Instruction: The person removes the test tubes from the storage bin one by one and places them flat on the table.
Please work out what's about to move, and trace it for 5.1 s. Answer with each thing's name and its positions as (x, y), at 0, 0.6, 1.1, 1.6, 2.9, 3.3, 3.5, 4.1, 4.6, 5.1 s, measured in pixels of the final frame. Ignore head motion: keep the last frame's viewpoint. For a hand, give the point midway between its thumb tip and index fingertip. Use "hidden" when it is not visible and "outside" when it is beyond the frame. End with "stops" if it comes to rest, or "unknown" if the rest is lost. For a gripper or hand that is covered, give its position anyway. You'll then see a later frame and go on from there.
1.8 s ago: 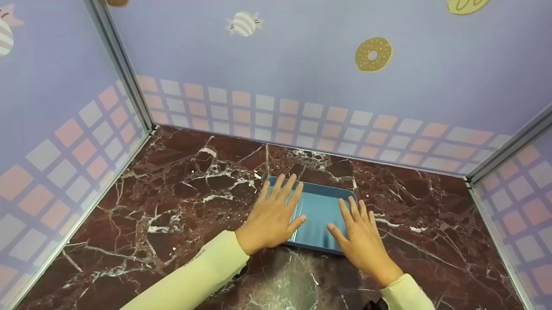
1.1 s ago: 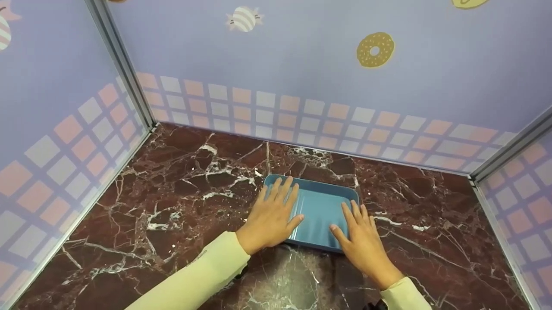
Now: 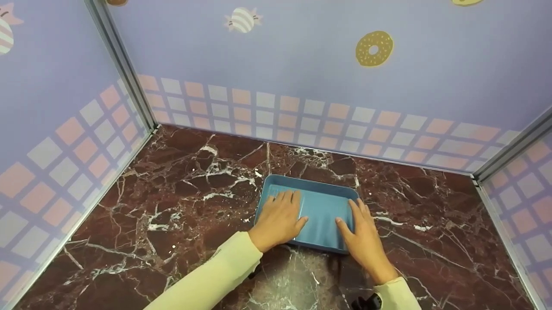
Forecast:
left hand: (300, 203) (301, 205) (302, 208) (301, 209) (301, 211) (301, 213) stops
right hand: (341, 205) (344, 205) (342, 207) (348, 210) (357, 213) unknown

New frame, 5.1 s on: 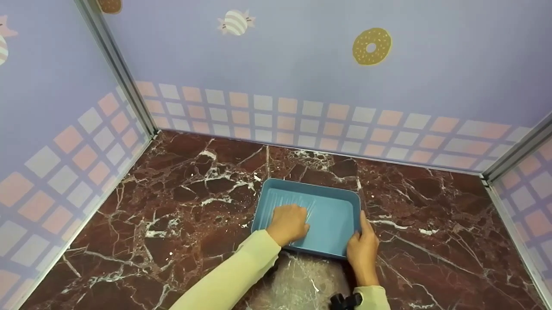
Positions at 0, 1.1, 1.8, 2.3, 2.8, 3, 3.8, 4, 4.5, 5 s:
clear test tube: (304, 222) (306, 221) (306, 218) (304, 217) (300, 215) (298, 214) (291, 219) (290, 219) (286, 220) (280, 221)
left hand: (300, 221) (298, 221) (296, 219) (294, 217) (290, 217) (288, 215) (281, 217) (279, 218) (277, 218) (274, 219)

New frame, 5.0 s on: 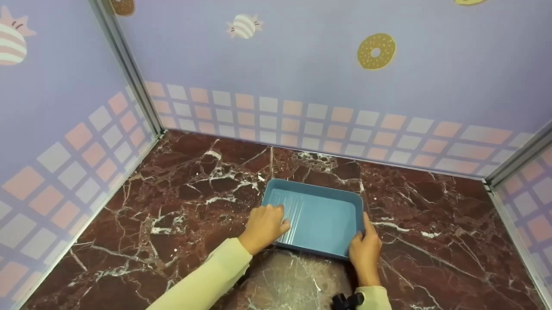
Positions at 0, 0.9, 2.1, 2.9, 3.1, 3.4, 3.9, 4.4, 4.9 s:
clear test tube: (284, 220) (277, 219) (269, 216) (266, 213) (266, 213) (266, 211) (263, 207) (259, 203) (259, 202)
left hand: (277, 218) (271, 216) (264, 213) (262, 209) (262, 208) (262, 207) (259, 204) (255, 203) (255, 203)

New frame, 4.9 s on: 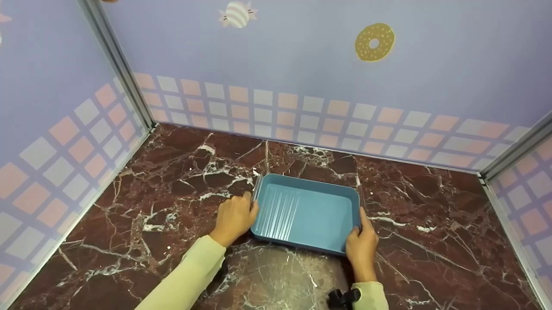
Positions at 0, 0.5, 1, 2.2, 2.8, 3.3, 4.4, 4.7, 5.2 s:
left hand: (250, 199) (251, 202) (253, 200) (255, 198) (263, 198) (269, 200) (277, 208) (278, 210) (280, 213)

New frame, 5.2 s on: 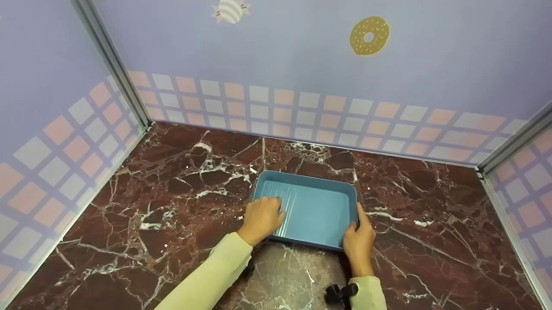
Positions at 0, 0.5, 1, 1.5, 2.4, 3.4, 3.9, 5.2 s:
clear test tube: (285, 212) (285, 210) (285, 209) (287, 205) (289, 206) (283, 212) (277, 213) (268, 208)
left hand: (276, 209) (279, 211) (279, 211) (281, 209) (282, 210) (278, 211) (273, 210) (264, 206)

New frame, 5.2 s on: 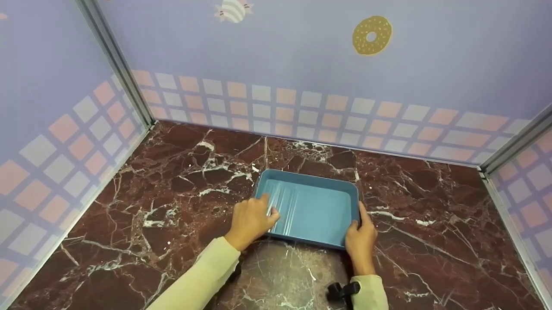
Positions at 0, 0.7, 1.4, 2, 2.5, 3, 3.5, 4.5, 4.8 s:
clear test tube: (270, 207) (268, 199) (258, 198) (254, 197) (249, 193) (245, 193) (246, 194) stops
left hand: (266, 204) (261, 201) (253, 200) (250, 200) (244, 194) (241, 194) (242, 197) (243, 194) (243, 193)

